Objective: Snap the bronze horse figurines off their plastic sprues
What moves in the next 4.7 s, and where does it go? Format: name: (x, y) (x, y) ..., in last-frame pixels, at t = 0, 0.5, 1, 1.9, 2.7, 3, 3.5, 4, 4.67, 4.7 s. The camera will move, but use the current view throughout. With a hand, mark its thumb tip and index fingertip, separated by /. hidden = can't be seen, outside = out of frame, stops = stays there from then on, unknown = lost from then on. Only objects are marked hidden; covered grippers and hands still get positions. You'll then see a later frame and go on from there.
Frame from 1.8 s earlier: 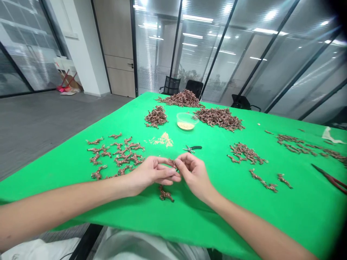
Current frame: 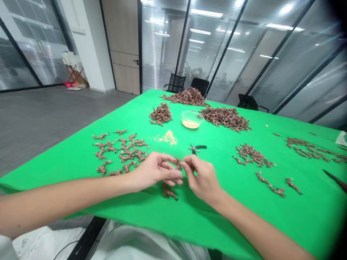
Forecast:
left hand: (186, 175)/(181, 168) (184, 180)/(180, 171) (177, 177)/(182, 167) (181, 180)/(179, 168) (183, 180)/(180, 169) (183, 180)/(180, 170) (178, 180)/(182, 171) (177, 179)/(182, 170) (184, 179)/(179, 167) (184, 179)/(179, 167)
right hand: (184, 164)/(183, 168) (182, 166)/(183, 172) (178, 164)/(182, 175) (178, 165)/(179, 172) (182, 168)/(180, 169) (182, 168)/(179, 169) (181, 169)/(179, 172) (179, 169)/(183, 178) (182, 168)/(181, 165) (182, 168)/(181, 166)

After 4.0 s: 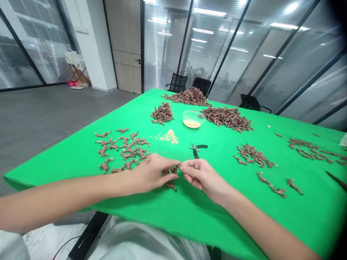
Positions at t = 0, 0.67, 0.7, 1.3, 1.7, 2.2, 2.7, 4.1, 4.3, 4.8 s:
left hand: (177, 177)/(183, 168) (184, 176)/(180, 166) (185, 177)/(180, 166) (185, 176)/(180, 167) (184, 176)/(181, 167) (183, 180)/(184, 171) (182, 178)/(184, 170) (180, 178)/(182, 172) (182, 177)/(182, 173) (182, 175)/(182, 168)
right hand: (179, 167)/(183, 176) (183, 166)/(182, 164) (183, 166)/(182, 164) (182, 167)/(181, 168) (183, 167)/(180, 167) (183, 167)/(181, 169) (182, 167)/(180, 170) (179, 169)/(185, 177) (179, 168)/(186, 177) (184, 166)/(183, 162)

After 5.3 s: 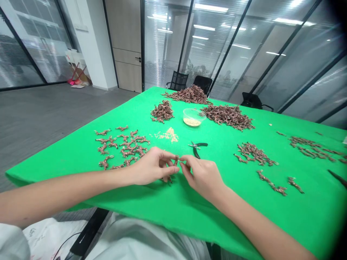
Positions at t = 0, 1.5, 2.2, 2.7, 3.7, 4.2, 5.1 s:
bronze horse figurine: (176, 161) (176, 166) (177, 161) (177, 160) (176, 160) (176, 163) (179, 168)
left hand: (182, 172)/(181, 166) (176, 172)/(183, 163) (180, 172)/(184, 165) (184, 169)/(181, 168) (179, 165)/(178, 170) (182, 175)/(181, 174) (175, 173)/(183, 166)
right hand: (183, 163)/(181, 162) (180, 164)/(180, 169) (180, 162)/(179, 167) (185, 164)/(182, 163) (182, 163)/(181, 164) (183, 164)/(181, 165) (179, 166)/(184, 178)

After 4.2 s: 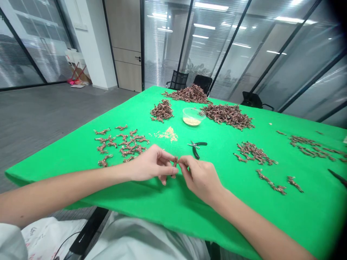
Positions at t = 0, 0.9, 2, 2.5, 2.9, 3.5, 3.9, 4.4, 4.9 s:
left hand: (181, 174)/(180, 173) (174, 172)/(182, 166) (183, 169)/(180, 167) (183, 172)/(181, 171) (182, 174)/(182, 173) (176, 172)/(183, 166) (180, 172)/(182, 167) (182, 174)/(182, 172) (179, 175)/(182, 172)
right hand: (182, 163)/(180, 164) (178, 166)/(183, 177) (184, 162)/(182, 160) (183, 164)/(181, 164) (182, 164)/(180, 166) (179, 161)/(181, 170) (184, 163)/(182, 160) (182, 165)/(180, 164) (182, 166)/(180, 168)

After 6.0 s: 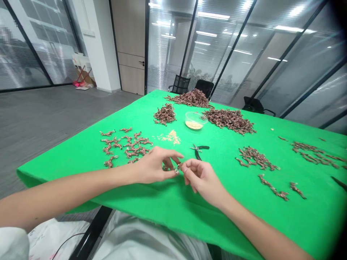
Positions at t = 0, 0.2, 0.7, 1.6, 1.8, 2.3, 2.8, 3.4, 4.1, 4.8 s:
left hand: (178, 175)/(185, 160) (182, 177)/(186, 157) (184, 173)/(185, 161) (182, 174)/(192, 161) (182, 172)/(189, 165) (181, 173)/(187, 167) (184, 165)/(183, 166) (183, 179)/(185, 165) (176, 164)/(182, 149) (182, 164)/(185, 156)

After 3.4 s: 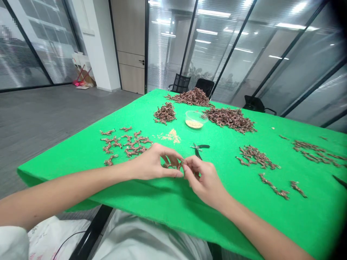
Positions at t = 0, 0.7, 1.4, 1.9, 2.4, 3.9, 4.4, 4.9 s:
left hand: (183, 178)/(185, 164) (176, 162)/(182, 148) (182, 163)/(185, 155) (179, 171)/(193, 159) (182, 158)/(181, 155) (181, 176)/(184, 167) (179, 172)/(183, 160) (177, 165)/(180, 160)

